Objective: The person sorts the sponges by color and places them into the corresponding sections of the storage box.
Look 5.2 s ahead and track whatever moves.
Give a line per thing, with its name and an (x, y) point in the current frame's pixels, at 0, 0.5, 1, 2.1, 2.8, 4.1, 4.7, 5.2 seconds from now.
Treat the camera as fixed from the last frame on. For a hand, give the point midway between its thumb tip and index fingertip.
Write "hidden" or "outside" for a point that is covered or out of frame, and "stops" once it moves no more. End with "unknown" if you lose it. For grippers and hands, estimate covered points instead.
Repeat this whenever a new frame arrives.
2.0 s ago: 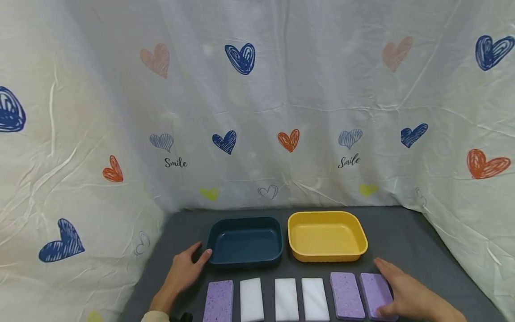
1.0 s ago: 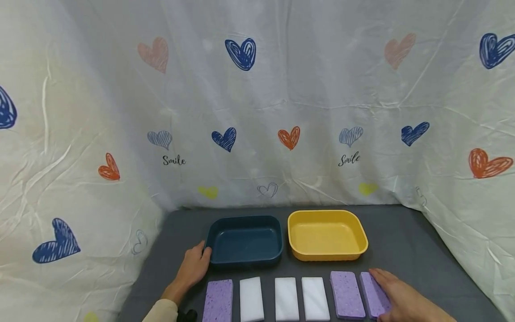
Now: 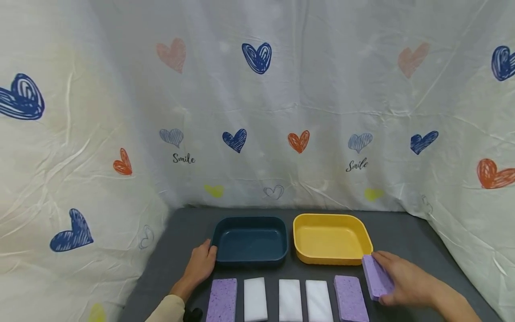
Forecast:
purple sponge: (377, 277) (358, 253) (341, 244) (286, 229) (254, 234) (235, 246) stops
right hand: (354, 272) (335, 249) (319, 239) (267, 226) (236, 233) (221, 245) (221, 244) (225, 238)

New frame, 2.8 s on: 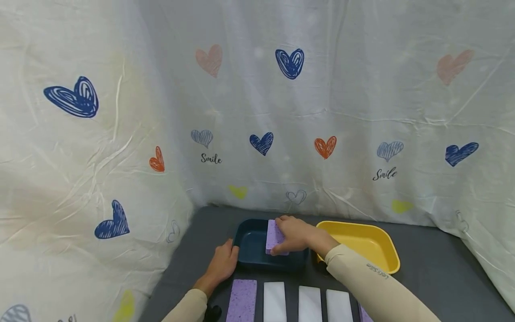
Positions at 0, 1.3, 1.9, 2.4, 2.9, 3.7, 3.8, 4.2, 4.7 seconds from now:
purple sponge: (276, 237) (256, 247) stops
right hand: (258, 234) (242, 245) (241, 244) (246, 239) (259, 237) (284, 242) (290, 244) (310, 252) (326, 263)

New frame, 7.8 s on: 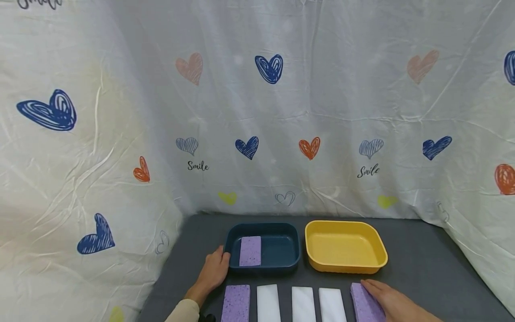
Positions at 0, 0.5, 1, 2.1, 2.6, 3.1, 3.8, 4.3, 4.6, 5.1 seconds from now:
purple sponge: (368, 304) (374, 302) (373, 299) (359, 276) (348, 267) (338, 261) (320, 253) (307, 248) (300, 245) (292, 241)
right hand: (342, 299) (348, 298) (346, 292) (335, 271) (325, 262) (316, 256) (299, 247) (288, 243) (282, 240) (274, 235)

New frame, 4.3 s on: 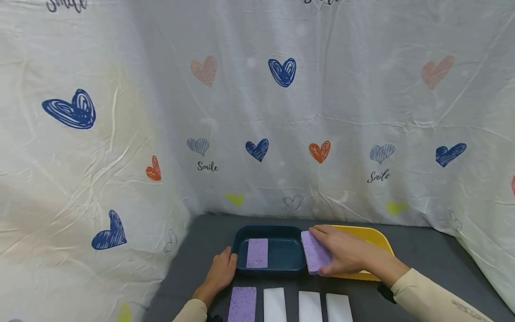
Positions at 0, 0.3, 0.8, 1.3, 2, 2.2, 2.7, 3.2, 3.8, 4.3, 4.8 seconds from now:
purple sponge: (317, 251) (309, 248) (300, 244) (293, 240) (285, 240) (283, 241) (280, 247) stops
right hand: (297, 246) (291, 243) (282, 238) (276, 235) (269, 236) (268, 237) (265, 243) (264, 245) (264, 248) stops

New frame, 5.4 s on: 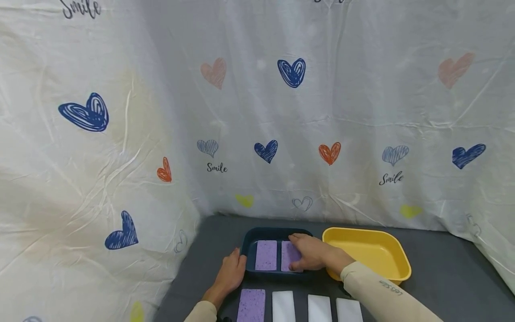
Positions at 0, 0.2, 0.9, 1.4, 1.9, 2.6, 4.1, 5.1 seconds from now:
right hand: (273, 249) (272, 248) (264, 253) (258, 260) (251, 271) (242, 286) (233, 308) (235, 306)

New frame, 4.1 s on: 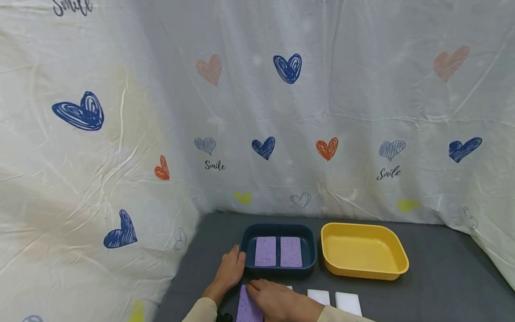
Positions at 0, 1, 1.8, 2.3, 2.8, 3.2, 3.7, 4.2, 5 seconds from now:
purple sponge: (249, 306) (253, 304) (261, 284) (265, 267) (268, 250) (273, 239) (275, 241) (275, 246) (275, 249)
right hand: (232, 304) (235, 303) (243, 280) (246, 263) (252, 246) (256, 237) (259, 238) (258, 243) (258, 245)

